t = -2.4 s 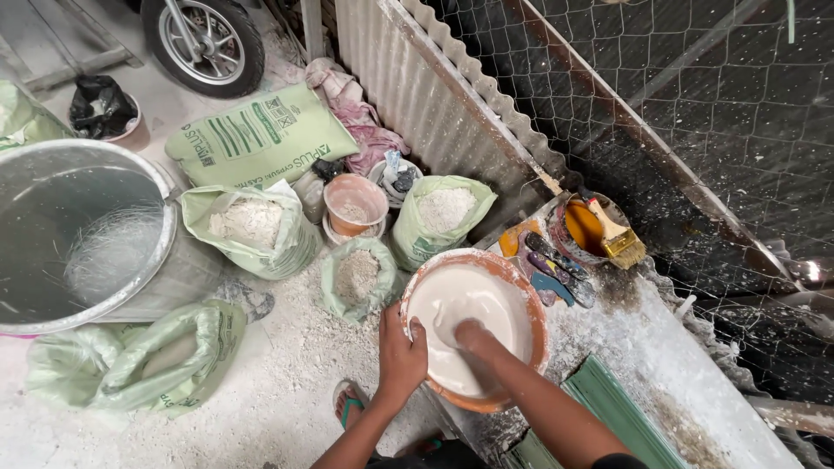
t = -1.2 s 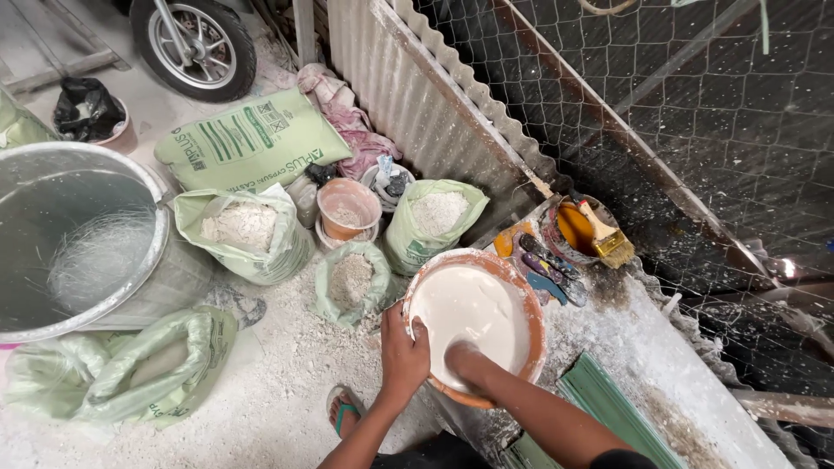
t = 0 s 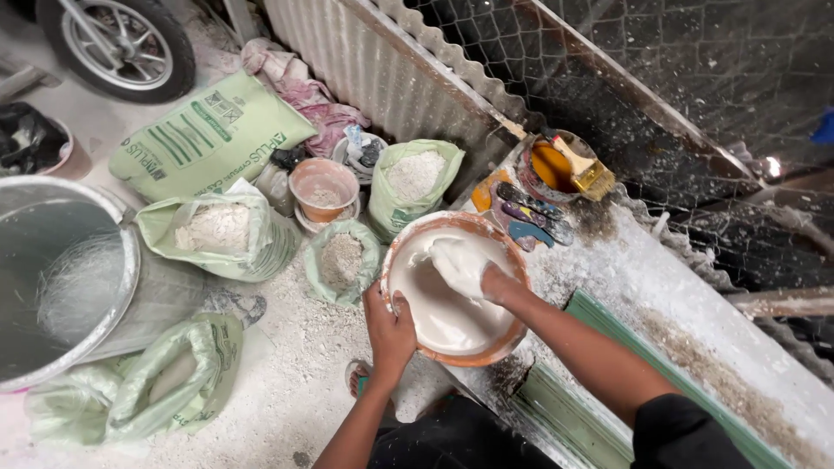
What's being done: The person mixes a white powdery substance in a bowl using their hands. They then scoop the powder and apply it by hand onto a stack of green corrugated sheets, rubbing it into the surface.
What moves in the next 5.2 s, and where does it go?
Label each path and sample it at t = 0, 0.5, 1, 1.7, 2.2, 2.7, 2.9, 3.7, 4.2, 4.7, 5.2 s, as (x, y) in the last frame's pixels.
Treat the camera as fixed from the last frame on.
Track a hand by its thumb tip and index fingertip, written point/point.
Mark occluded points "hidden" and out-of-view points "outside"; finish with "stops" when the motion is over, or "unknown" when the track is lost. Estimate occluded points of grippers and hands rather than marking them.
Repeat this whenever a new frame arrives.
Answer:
small plaster-coated plastic scoop: hidden (495, 229) (495, 229) (495, 229) (570, 301) (555, 305) (558, 316) (499, 267) (453, 271) (464, 261) (590, 261)
left hand: (400, 294)/(384, 278) (391, 296)/(377, 280) (517, 329)/(505, 301) (498, 249)/(486, 240) (548, 290)/(532, 282) (520, 300)/(524, 278) (523, 322)/(533, 297) (490, 273)/(478, 241) (452, 277)/(438, 257) (435, 255)/(436, 246) (558, 245)/(557, 233)
right hand: (434, 255)/(436, 261) (436, 279)/(438, 285) (577, 322)/(569, 311) (738, 441)/(732, 431) (711, 415)/(702, 407) (695, 404)/(686, 395) (688, 401)/(678, 393) (655, 394)/(643, 386) (643, 400)/(633, 391) (650, 404)/(641, 395) (673, 430)/(666, 419)

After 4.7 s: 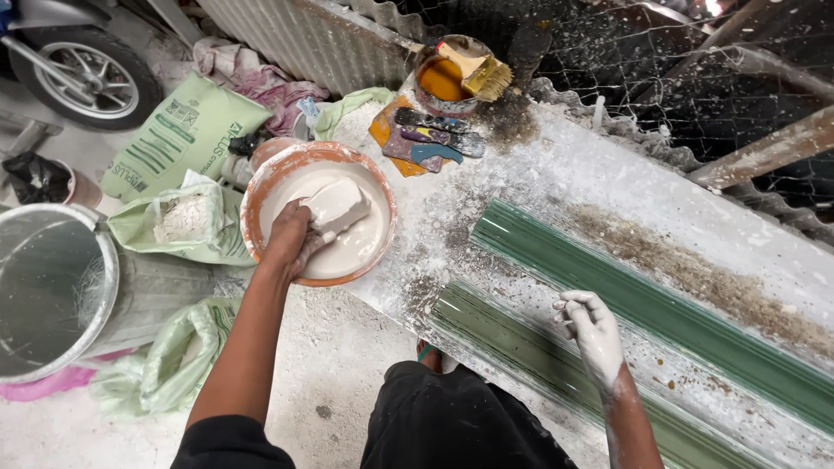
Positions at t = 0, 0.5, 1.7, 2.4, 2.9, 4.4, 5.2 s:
small plaster-coated plastic scoop: (335, 207) (404, 171) (494, 202) (690, 280) outside outside outside
left hand: (308, 209)/(316, 200) (368, 166)/(379, 153) (469, 200)/(469, 181) (649, 263)/(650, 242) (828, 393)/(831, 366) outside outside
right hand: (574, 304)/(565, 298) (605, 325)/(598, 316) (665, 410)/(662, 397) outside outside outside outside

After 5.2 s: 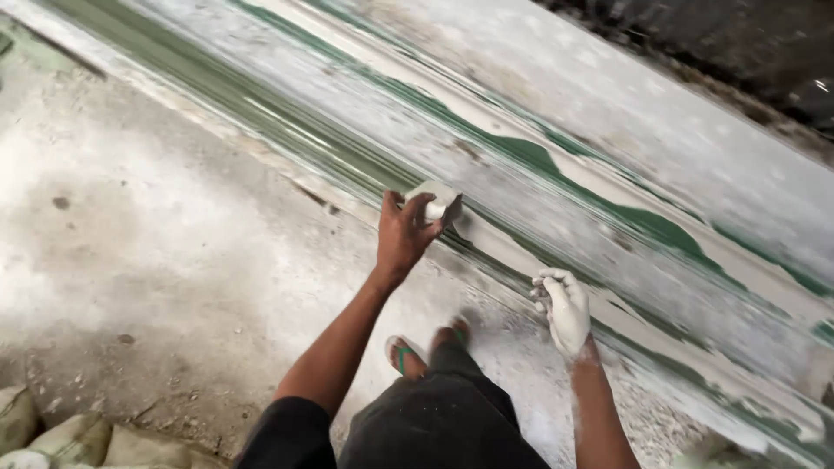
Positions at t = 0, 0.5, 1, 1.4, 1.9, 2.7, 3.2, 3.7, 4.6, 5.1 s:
small plaster-coated plastic scoop: (434, 203) (245, 128) outside outside outside outside outside stops
left hand: (439, 223)/(427, 194) (254, 156)/(232, 122) (72, 30)/outside (63, 7)/outside outside outside outside outside (561, 135)/(506, 132) (755, 235)/(689, 225)
right hand: (549, 279)/(544, 274) (388, 197)/(382, 195) (259, 102)/(256, 101) (224, 63)/(222, 61) (241, 42)/(238, 42) outside outside outside (536, 141)/(515, 120) (751, 249)/(719, 222)

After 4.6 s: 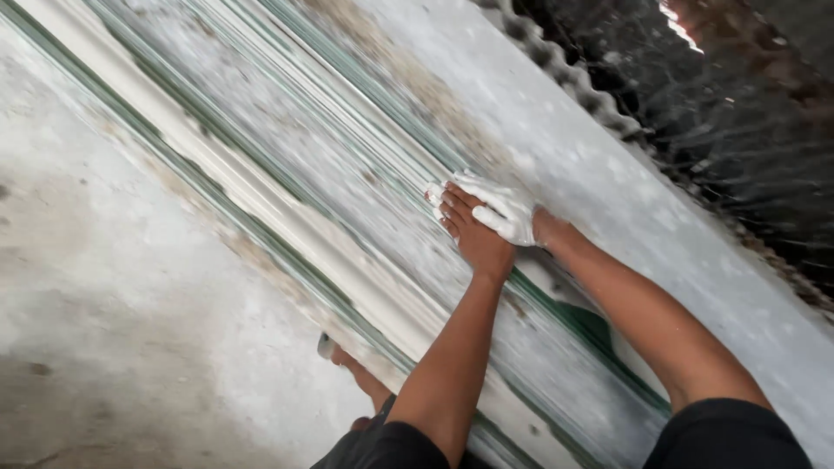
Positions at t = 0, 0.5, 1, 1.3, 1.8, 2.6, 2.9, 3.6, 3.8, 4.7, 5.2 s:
left hand: (505, 206)/(450, 188) (667, 351)/(610, 327) outside/(776, 456) outside outside outside/(418, 468) (279, 443)/(286, 388) (105, 159)/(92, 136) (18, 101)/(15, 71) outside (223, 137)/(168, 118)
right hand: (475, 212)/(459, 180) (660, 373)/(636, 336) outside outside outside (599, 314)/(607, 271) (469, 207)/(475, 165) outside outside outside (181, 134)/(180, 107)

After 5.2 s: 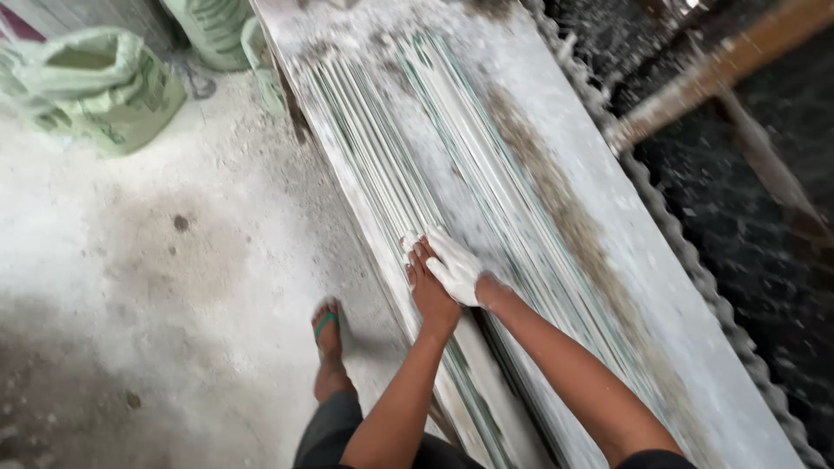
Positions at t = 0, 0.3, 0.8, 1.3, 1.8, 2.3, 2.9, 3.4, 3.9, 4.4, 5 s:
left hand: (455, 270)/(423, 240) (542, 409)/(504, 377) outside outside outside outside outside outside outside outside outside
right hand: (433, 260)/(433, 234) (516, 404)/(511, 367) outside outside outside outside outside outside outside outside outside

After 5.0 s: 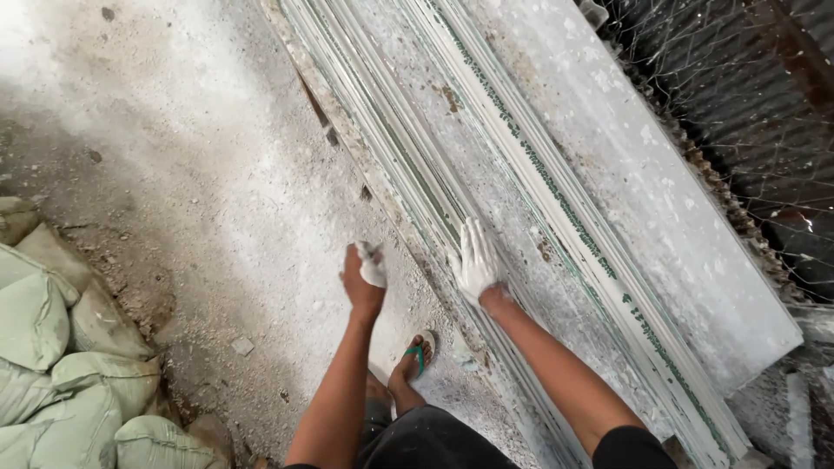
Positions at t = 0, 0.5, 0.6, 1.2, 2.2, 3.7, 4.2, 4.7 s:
left hand: (378, 257)/(371, 242) (414, 261)/(409, 236) (402, 250)/(395, 223) (247, 140)/(235, 114) outside outside outside outside
right hand: (450, 254)/(466, 221) (431, 215)/(445, 181) (426, 204)/(438, 169) (337, 90)/(351, 55) outside outside outside outside

